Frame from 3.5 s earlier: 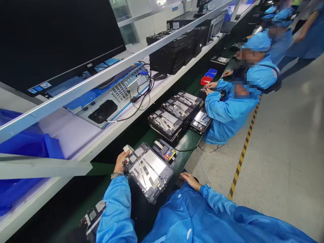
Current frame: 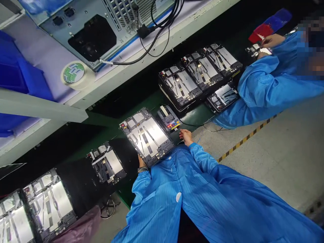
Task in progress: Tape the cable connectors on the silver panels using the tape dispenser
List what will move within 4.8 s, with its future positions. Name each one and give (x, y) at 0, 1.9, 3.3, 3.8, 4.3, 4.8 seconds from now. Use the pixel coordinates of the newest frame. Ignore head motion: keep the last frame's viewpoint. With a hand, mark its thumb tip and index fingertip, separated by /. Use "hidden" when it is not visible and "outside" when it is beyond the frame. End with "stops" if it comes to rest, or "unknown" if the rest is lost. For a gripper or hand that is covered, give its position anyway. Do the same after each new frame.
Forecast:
small tape strip: hidden (179, 130) (135, 94) (131, 91) (129, 103) (130, 101)
small tape strip: hidden hidden (146, 111) (142, 112) (144, 118) (146, 118)
right hand: (179, 129)/(181, 131) (175, 129)/(179, 130) (146, 115)/(137, 96) (143, 115)/(133, 92) (146, 117)/(132, 106) (145, 118)/(132, 104)

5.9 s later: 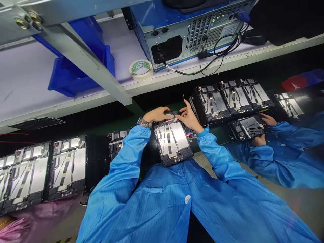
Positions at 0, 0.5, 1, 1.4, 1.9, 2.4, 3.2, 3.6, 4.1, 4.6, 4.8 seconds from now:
silver panel with cables: (172, 139) (172, 139) (172, 139) (172, 139) (172, 139) (172, 139) (172, 139) (172, 139) (171, 138) (117, 152) (118, 153)
small tape strip: (184, 97) (145, 110) (145, 113) (156, 114) (154, 126) (155, 124) (156, 125) hidden hidden hidden hidden
left hand: (174, 117)/(171, 112) (151, 124)/(148, 118) (156, 125)/(152, 118) (157, 125)/(153, 118) (155, 126)/(152, 118) (155, 126)/(157, 122) (155, 125)/(157, 123) (158, 125)/(156, 123) (161, 140)/(152, 131) unknown
right hand: (176, 116)/(183, 99) (158, 124)/(147, 112) (159, 122)/(148, 114) (162, 127)/(157, 118) (165, 127)/(157, 126) (166, 126)/(158, 126) (166, 129)/(156, 126) (175, 122)/(167, 120) (183, 142)/(182, 131) (125, 163)/(128, 150) (119, 162)/(124, 154)

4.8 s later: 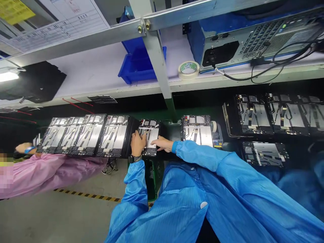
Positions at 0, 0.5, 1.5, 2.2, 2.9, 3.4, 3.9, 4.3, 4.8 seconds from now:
small tape strip: hidden hidden (217, 151) (238, 141) (206, 103) (212, 102) (204, 105) (215, 96) (218, 97)
small tape strip: hidden hidden hidden (229, 142) (207, 119) (212, 118) (206, 122) (210, 114) (211, 118)
left hand: (145, 134)/(137, 131) (160, 137)/(150, 126) (181, 125)/(176, 112) (205, 122)/(205, 113) (206, 123)/(205, 115) (206, 123)/(205, 116) stops
right hand: (148, 144)/(153, 140) (206, 154)/(203, 154) (216, 150)/(217, 152) (228, 145)/(237, 144) (209, 122)/(208, 104) (214, 118)/(212, 106) (208, 123)/(203, 108) (210, 118)/(213, 100) (211, 119)/(217, 100)

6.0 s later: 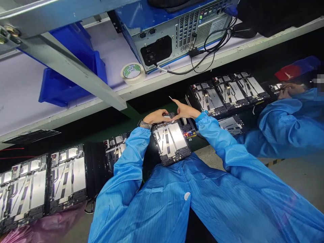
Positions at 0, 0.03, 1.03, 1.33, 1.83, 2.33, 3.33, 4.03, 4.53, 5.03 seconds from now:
small tape strip: (171, 98) (172, 98) (143, 114) (139, 114) (144, 115) (151, 128) (153, 126) (154, 127) (155, 126) (157, 127)
left hand: (172, 121)/(169, 117) (173, 121)/(169, 117) (151, 128)/(148, 121) (154, 129)/(149, 123) (154, 127)/(149, 123) (154, 128)/(150, 122) (154, 128)/(155, 125) (154, 128)/(155, 125) (155, 126)/(155, 124) (156, 126)/(155, 125)
right hand: (172, 120)/(171, 100) (173, 118)/(173, 100) (155, 125)/(145, 115) (156, 124)/(143, 115) (158, 124)/(147, 116) (160, 133)/(155, 128) (163, 125)/(156, 127) (163, 128)/(155, 127) (165, 126)/(157, 126) (165, 129)/(159, 128)

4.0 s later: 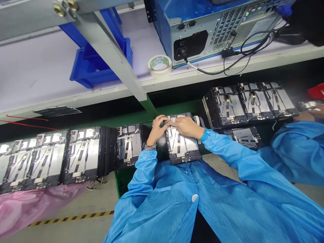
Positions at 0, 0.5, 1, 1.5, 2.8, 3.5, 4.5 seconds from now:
silver panel with cables: (182, 138) (182, 138) (182, 138) (182, 138) (134, 144) (127, 144) (129, 142)
left hand: (168, 124)/(170, 121) (170, 123)/(170, 121) (171, 123)/(170, 121) (169, 120)/(168, 117) (127, 146)/(123, 139) (143, 145)/(128, 136) (156, 135)/(146, 124)
right hand: (178, 125)/(169, 124) (180, 124)/(172, 123) (179, 127)/(173, 125) (194, 122)/(188, 120) (145, 154)/(144, 138) (160, 157)/(157, 154) (201, 143)/(202, 144)

